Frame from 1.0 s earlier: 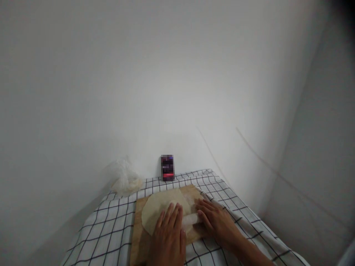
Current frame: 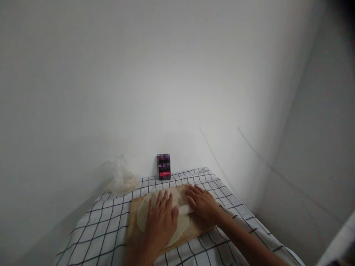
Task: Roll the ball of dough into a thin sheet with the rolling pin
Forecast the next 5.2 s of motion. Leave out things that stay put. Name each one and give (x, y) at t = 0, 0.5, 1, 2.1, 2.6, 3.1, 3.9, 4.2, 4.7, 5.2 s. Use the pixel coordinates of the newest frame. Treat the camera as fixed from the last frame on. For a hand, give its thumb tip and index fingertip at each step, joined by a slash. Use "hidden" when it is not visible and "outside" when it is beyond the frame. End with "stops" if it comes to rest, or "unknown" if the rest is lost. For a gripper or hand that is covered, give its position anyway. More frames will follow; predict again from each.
wooden rolling pin: (181, 211) (187, 229) (177, 206) (174, 199) (177, 201) (177, 200) (175, 197) (181, 202) (181, 208) (177, 199)
left hand: (175, 207)/(173, 195) (181, 251)/(184, 222) (169, 203)/(171, 194) (167, 196)/(164, 190) (171, 199)/(169, 190) (171, 195)/(165, 188) (168, 192)/(162, 187) (175, 198)/(167, 191) (178, 209)/(174, 195) unknown
right hand: (188, 197)/(184, 193) (200, 233)/(193, 216) (185, 187)/(185, 192) (178, 184)/(173, 183) (182, 187)/(179, 188) (181, 184)/(177, 183) (179, 182)/(176, 180) (187, 190)/(183, 188) (189, 198)/(185, 193) (181, 184)/(178, 182)

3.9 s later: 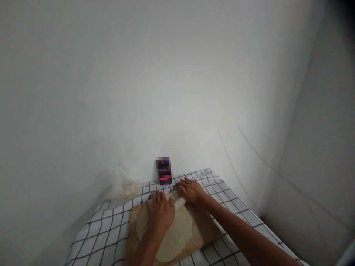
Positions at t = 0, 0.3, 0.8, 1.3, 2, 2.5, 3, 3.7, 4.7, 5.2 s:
wooden rolling pin: (177, 204) (183, 210) (184, 217) (179, 206) (191, 236) (177, 206) (185, 217) (189, 232) (200, 201) (200, 202)
left hand: (169, 199)/(163, 194) (176, 206)/(168, 198) (180, 219)/(176, 202) unknown
right hand: (181, 187)/(177, 185) (189, 197)/(185, 194) (191, 206)/(187, 200) (182, 190)/(179, 187) (200, 239)/(194, 219) (180, 185)/(180, 188) unknown

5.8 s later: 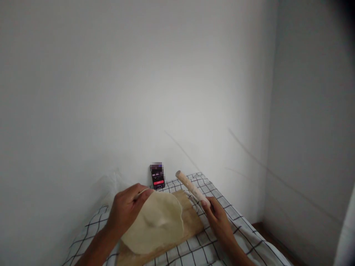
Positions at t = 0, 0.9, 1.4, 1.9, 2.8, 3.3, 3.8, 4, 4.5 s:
wooden rolling pin: (194, 190) (185, 199) (156, 227) (158, 221) (160, 231) (161, 240) (162, 233) (162, 239) (159, 214)
flat sheet of dough: (155, 222) (152, 227) (151, 229) (154, 229) (155, 229) (155, 228) (157, 227) (156, 228) (154, 231)
left hand: (151, 190)/(150, 196) (154, 217)/(159, 210) (146, 211)/(154, 207) (148, 209)/(153, 202) (147, 210)/(150, 204) (150, 228)/(149, 214) (152, 222)/(150, 208) (151, 231)/(152, 215) (147, 215)/(152, 206)
right hand: (203, 201)/(202, 205) (194, 209)/(197, 213) (165, 207)/(177, 209) (165, 198)/(167, 200) (168, 210)/(177, 223) (171, 225)/(177, 231) (175, 222)/(180, 227) (175, 224)/(180, 232) (167, 194)/(176, 202)

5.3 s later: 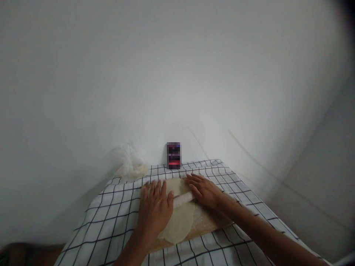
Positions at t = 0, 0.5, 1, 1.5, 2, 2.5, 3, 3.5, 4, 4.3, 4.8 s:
wooden rolling pin: (179, 200) (178, 196) (186, 203) (181, 199) (184, 201) (189, 221) (181, 197) (182, 199) (188, 217) (188, 216) (181, 195)
left hand: (171, 194)/(165, 183) (169, 190)/(164, 180) (177, 201)/(170, 185) (174, 196)/(170, 183) (177, 197)/(171, 184) (187, 237)/(180, 204) (176, 195)/(169, 184) (177, 194)/(169, 183) (186, 229)/(180, 202) (184, 228)/(180, 202) (173, 190)/(168, 181)
right hand: (189, 186)/(183, 182) (185, 178)/(181, 176) (196, 195)/(191, 187) (189, 184)/(186, 177) (193, 189)/(189, 183) (206, 239)/(203, 207) (184, 182)/(183, 174) (185, 182)/(183, 174) (202, 224)/(198, 201) (202, 220)/(195, 200) (183, 179)/(181, 172)

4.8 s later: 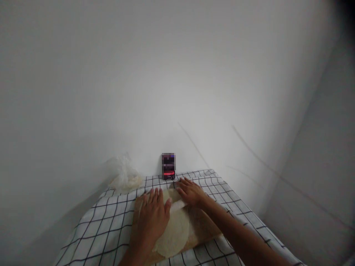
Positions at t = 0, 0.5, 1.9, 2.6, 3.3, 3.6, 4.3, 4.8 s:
wooden rolling pin: (175, 206) (181, 221) (171, 206) (175, 208) (172, 204) (177, 209) (173, 205) (178, 211)
left hand: (168, 201)/(162, 192) (177, 233)/(173, 210) (162, 208)/(161, 198) (168, 206)/(163, 195) (164, 201)/(160, 193) (171, 208)/(166, 196) (166, 201)/(162, 193) (175, 212)/(170, 197)
right hand: (177, 189)/(175, 183) (193, 225)/(189, 206) (178, 198)/(180, 198) (183, 194)/(178, 191) (177, 186)/(173, 186) (185, 197)/(180, 193) (174, 185)/(172, 182) (187, 201)/(182, 196)

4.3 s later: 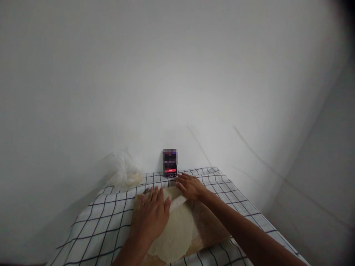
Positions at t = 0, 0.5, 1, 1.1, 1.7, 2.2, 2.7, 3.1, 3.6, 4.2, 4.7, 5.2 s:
wooden rolling pin: (175, 204) (181, 211) (185, 224) (180, 219) (174, 204) (185, 222) (175, 200) (175, 200) (187, 223) (187, 209) (185, 214) (185, 221)
left hand: (168, 200)/(164, 191) (177, 213)/(172, 197) (183, 246)/(180, 217) (177, 232)/(175, 208) (163, 208)/(164, 198) (176, 235)/(178, 211) (165, 200)/(163, 191) (163, 198)/(162, 190) (180, 239)/(177, 213) (177, 195)/(180, 189) (175, 204)/(176, 191) (172, 219)/(177, 199)
right hand: (176, 183)/(174, 180) (190, 201)/(185, 195) (199, 224)/(192, 205) (192, 207)/(187, 194) (176, 181)/(174, 175) (200, 221)/(195, 201) (181, 178)/(181, 183) (181, 180)/(181, 183) (201, 222)/(196, 203) (199, 216)/(194, 208) (199, 221)/(194, 209) (199, 222)/(194, 215)

